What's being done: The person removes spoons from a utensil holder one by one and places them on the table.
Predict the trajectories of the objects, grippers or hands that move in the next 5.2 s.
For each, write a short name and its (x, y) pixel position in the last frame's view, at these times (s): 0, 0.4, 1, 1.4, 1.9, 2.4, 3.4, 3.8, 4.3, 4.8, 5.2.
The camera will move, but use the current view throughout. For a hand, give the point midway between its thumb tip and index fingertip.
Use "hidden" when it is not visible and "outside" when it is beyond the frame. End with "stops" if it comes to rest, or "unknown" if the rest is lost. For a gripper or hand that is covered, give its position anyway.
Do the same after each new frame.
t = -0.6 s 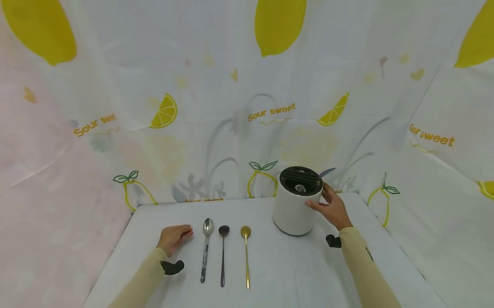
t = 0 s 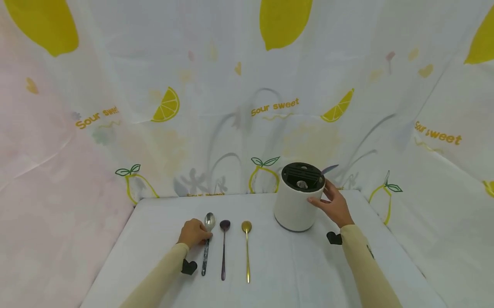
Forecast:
spoon with black patterned handle: (207, 243) (206, 243) (197, 246) (196, 268) stops
left hand: (204, 236) (203, 236) (195, 235) (200, 217) (230, 194) (261, 189) (286, 186) (293, 185) (298, 188) (296, 186) (292, 177)

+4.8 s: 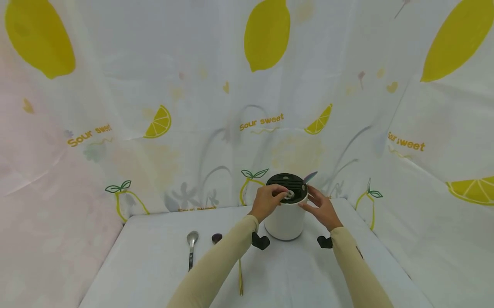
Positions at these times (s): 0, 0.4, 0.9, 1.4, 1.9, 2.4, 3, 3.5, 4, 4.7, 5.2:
small silver spoon: (289, 195) (287, 189) (283, 186) (280, 187) (279, 185) (266, 178) (231, 185) (208, 196) (187, 209) (170, 235) (160, 248)
left hand: (284, 193) (280, 185) (274, 181) (272, 181) (268, 177) (251, 159) (218, 164) (194, 176) (173, 190) (160, 210) (153, 223)
right hand: (300, 194) (301, 194) (293, 197) (287, 199) stops

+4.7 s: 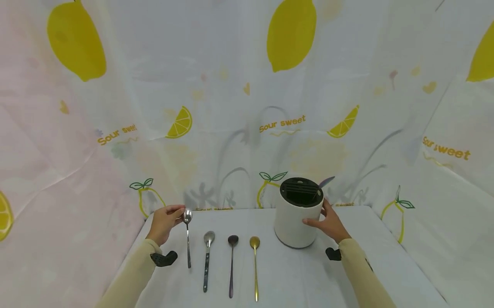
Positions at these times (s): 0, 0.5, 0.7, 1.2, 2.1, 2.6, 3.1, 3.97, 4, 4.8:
small silver spoon: (188, 237) (175, 248) (175, 249) (175, 251) (170, 252) (180, 263) stops
left hand: (179, 208) (172, 221) (171, 223) (173, 228) (172, 233) (172, 230) (170, 220) (205, 188) (206, 186) (265, 179)

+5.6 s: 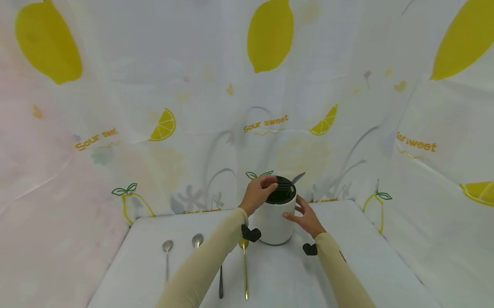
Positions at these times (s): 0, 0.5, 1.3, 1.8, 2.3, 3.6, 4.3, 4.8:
iridescent purple spoon: (296, 179) (296, 179) (297, 187) (290, 183) (280, 178) (261, 184) (251, 235) (248, 273)
left hand: (273, 182) (287, 183) (289, 189) (286, 188) (275, 177) (258, 168) (244, 216) (242, 257)

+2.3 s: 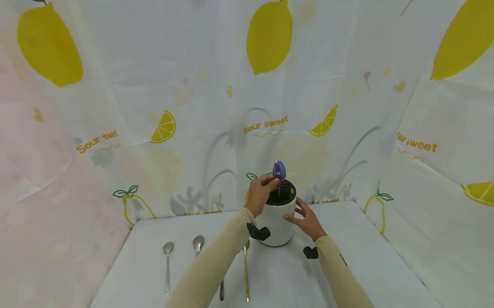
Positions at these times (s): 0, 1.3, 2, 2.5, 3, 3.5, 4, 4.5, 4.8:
iridescent purple spoon: (279, 180) (258, 186) (250, 238) (247, 275) (244, 288) (242, 296) (243, 301) (241, 305) outside
left hand: (276, 178) (258, 170) (244, 217) (242, 259) (237, 282) (238, 303) outside outside outside

